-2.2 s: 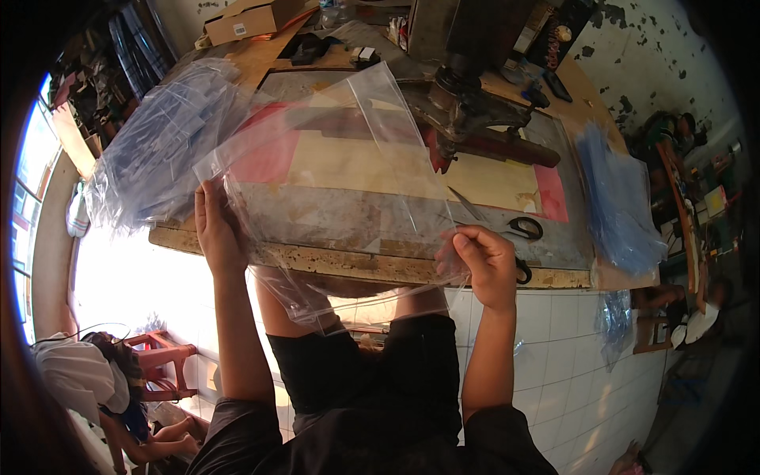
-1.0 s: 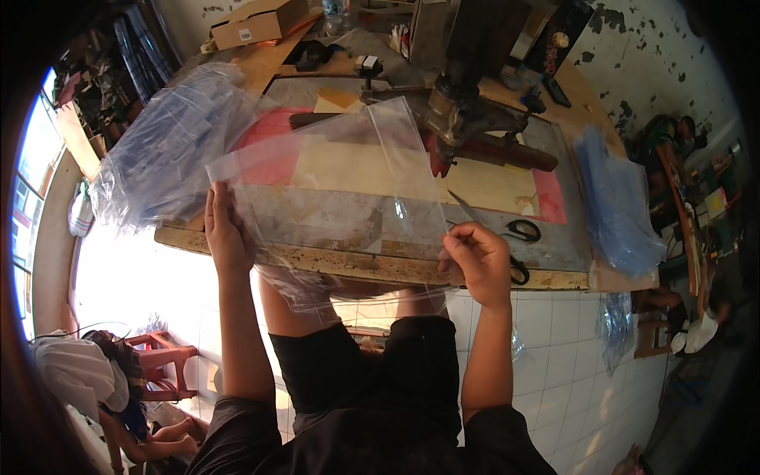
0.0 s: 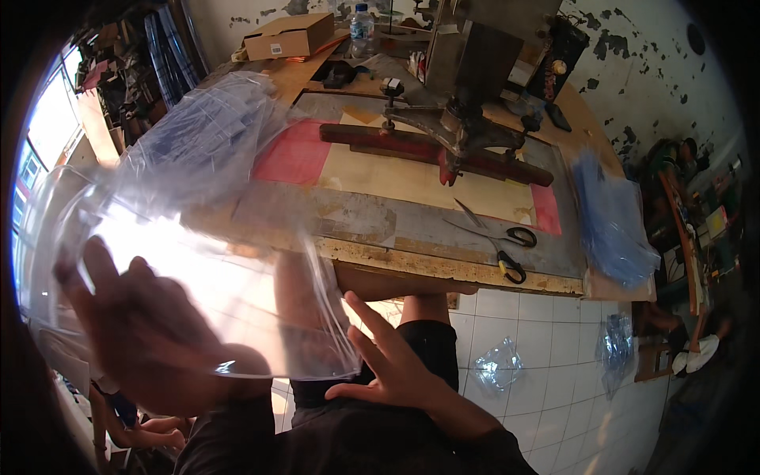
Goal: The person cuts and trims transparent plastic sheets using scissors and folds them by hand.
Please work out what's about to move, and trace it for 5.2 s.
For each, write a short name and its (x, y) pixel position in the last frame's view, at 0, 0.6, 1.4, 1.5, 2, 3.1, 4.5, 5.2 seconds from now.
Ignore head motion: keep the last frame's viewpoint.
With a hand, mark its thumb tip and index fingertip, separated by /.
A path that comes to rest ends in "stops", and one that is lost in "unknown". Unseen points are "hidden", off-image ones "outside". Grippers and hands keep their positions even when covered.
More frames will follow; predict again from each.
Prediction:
clear plastic bag: (214, 279) (345, 255) (341, 259) (343, 261) (377, 310) (378, 306) (352, 301) (354, 252)
left hand: (121, 280)/(96, 239) (393, 279)/(396, 239) (397, 284)/(392, 237) (389, 281)/(378, 231) (339, 253)/(322, 198) (307, 288)/(298, 248) (284, 206)/(282, 199) (337, 154)/(337, 140)
right hand: (333, 396)/(340, 327) (410, 323)/(417, 309) (417, 323)/(425, 313) (427, 321)/(430, 312) (499, 324)/(486, 324) (480, 333)/(490, 327) (452, 324)/(445, 323) (413, 327)/(413, 323)

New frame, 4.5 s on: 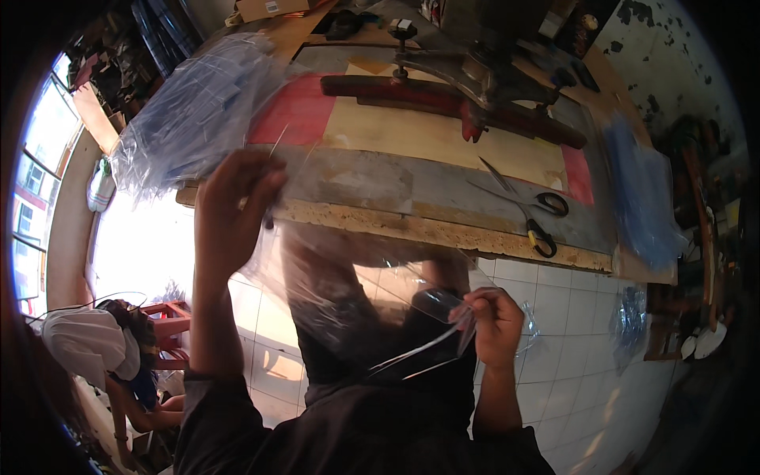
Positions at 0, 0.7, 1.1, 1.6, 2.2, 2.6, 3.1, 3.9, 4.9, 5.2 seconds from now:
clear plastic bag: (362, 279) (363, 221) (352, 229) (333, 226) (331, 220) (333, 218) (346, 224) (348, 232) (336, 249) (335, 251)
left hand: (277, 174)/(275, 166) (338, 107)/(338, 91) (362, 104)/(359, 80) (415, 245)/(408, 188) (432, 236)/(402, 156) (439, 233)/(405, 150) (450, 265)/(441, 189) (437, 253)/(444, 205) (418, 268)/(447, 233) (423, 264)/(449, 237)
right hand: (475, 301)/(467, 299) (431, 303)/(431, 297) (417, 301)/(414, 291) (431, 286)/(443, 272) (448, 257)/(436, 262) (446, 256)/(434, 261) (431, 273)/(423, 275) (422, 268)/(416, 275) (411, 271)/(408, 277) (408, 269)/(406, 277)

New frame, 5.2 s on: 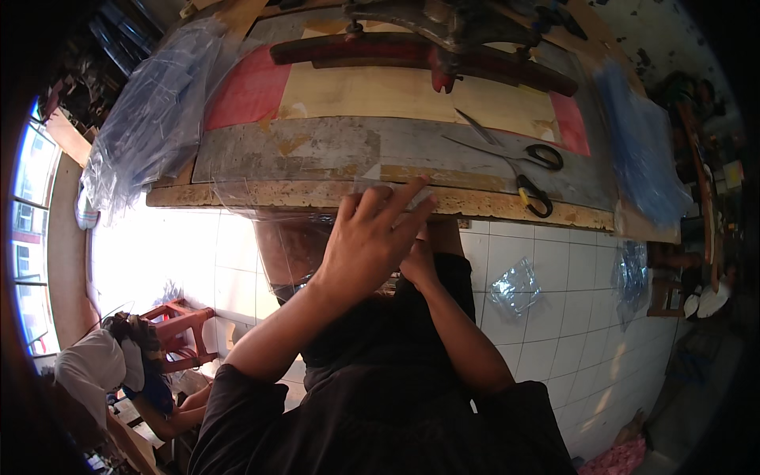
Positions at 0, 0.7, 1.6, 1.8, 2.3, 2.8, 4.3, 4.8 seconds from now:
clear plastic bag: (311, 228) (310, 217) (334, 188) (333, 187) (335, 180) (337, 176) (319, 212) (307, 224)
left hand: (403, 234)/(429, 202) (414, 202)/(422, 186) (391, 96)/(380, 92) (390, 81)/(379, 76) (376, 71)/(377, 62) (388, 80)/(376, 67) (430, 170)/(399, 146) (430, 203)/(402, 177)
right hand: (395, 237)/(394, 245) (387, 247)/(388, 255) (411, 233)/(406, 243) (414, 228)/(408, 239) (416, 223)/(408, 232) (418, 221)/(412, 231) (400, 222)/(400, 230) (393, 230)/(391, 235)

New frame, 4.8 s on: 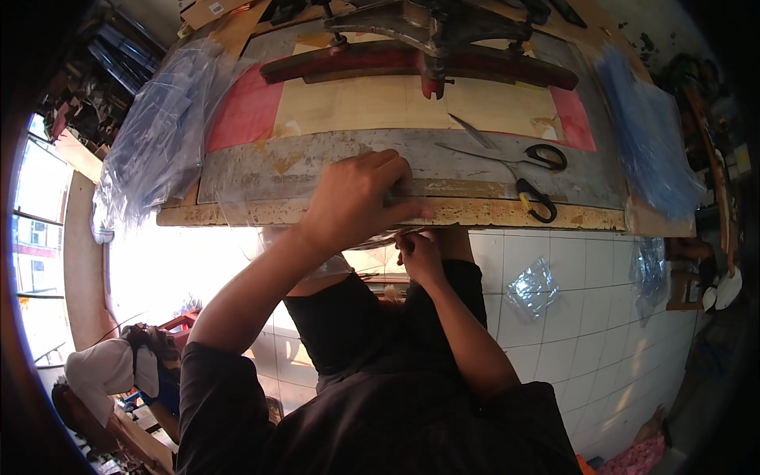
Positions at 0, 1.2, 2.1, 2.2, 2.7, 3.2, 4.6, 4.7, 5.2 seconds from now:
clear plastic bag: (311, 237) (309, 230) (309, 209) (309, 206) (311, 205) (313, 209) (326, 230) stops
left hand: (426, 214)/(396, 189) (354, 170)/(339, 125) (374, 136)/(368, 85) (372, 133)/(368, 85) (405, 362)/(405, 345) (404, 283)/(412, 255) (398, 316)/(402, 306) (401, 322)/(403, 312) (408, 322)/(398, 303)
right hand: (399, 238)/(399, 243) (415, 277)/(404, 284) (422, 261)/(408, 267) (421, 259)/(407, 265) (420, 263)/(408, 266) (426, 266)/(425, 264) (440, 237)/(428, 244) (441, 236)/(429, 242) (432, 282)/(428, 267)

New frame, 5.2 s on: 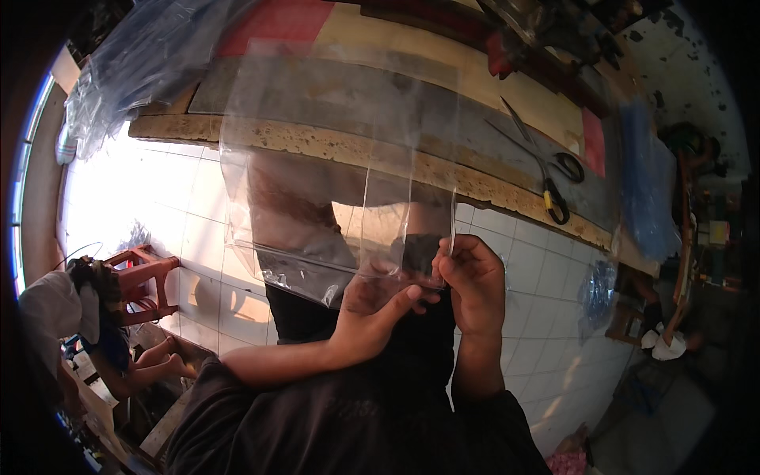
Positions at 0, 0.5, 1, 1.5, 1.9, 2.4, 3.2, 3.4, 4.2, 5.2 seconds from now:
black and yellow scissors: (541, 162) (541, 162) (541, 162) (552, 180) (504, 282) (444, 290) (443, 284) stops
left hand: (414, 294)/(405, 271) (418, 291)/(411, 270) (419, 284)/(413, 261) (422, 272)/(410, 244) (416, 269)/(408, 250) (416, 273)/(403, 254) stops
right hand: (449, 256)/(442, 240) (458, 259)/(445, 243) (504, 234)/(505, 224) (562, 216)/(573, 184) (491, 322)/(495, 293) (405, 338)/(421, 315) (409, 330)/(419, 318) (409, 330)/(420, 319) (410, 328)/(420, 324) (415, 330)/(425, 324)

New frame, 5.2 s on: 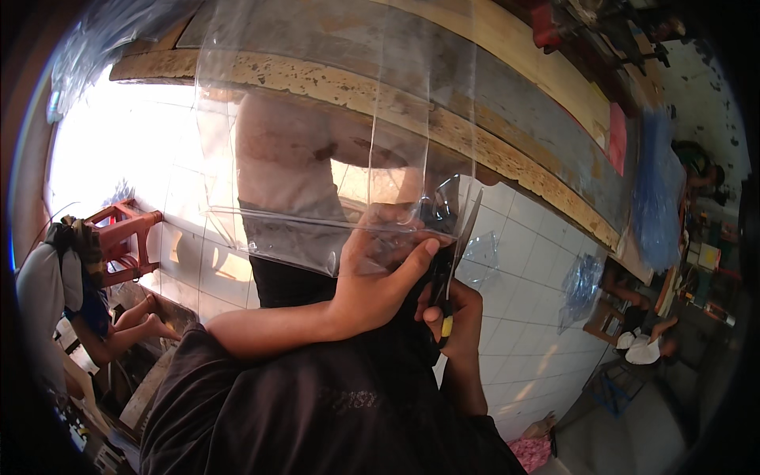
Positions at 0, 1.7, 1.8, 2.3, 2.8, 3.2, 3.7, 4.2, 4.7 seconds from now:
clear plastic bag: (336, 128) (334, 131) (334, 132) (334, 132) (334, 131) (331, 133) (332, 131) (330, 132) (329, 153)
left hand: (424, 247)/(410, 221) (427, 248)/(411, 223) (426, 248)/(411, 222) (427, 249)/(411, 222) (426, 248)/(410, 219) (426, 246)/(409, 221) (425, 246)/(408, 220) (423, 248)/(406, 219) (417, 283)/(402, 227)

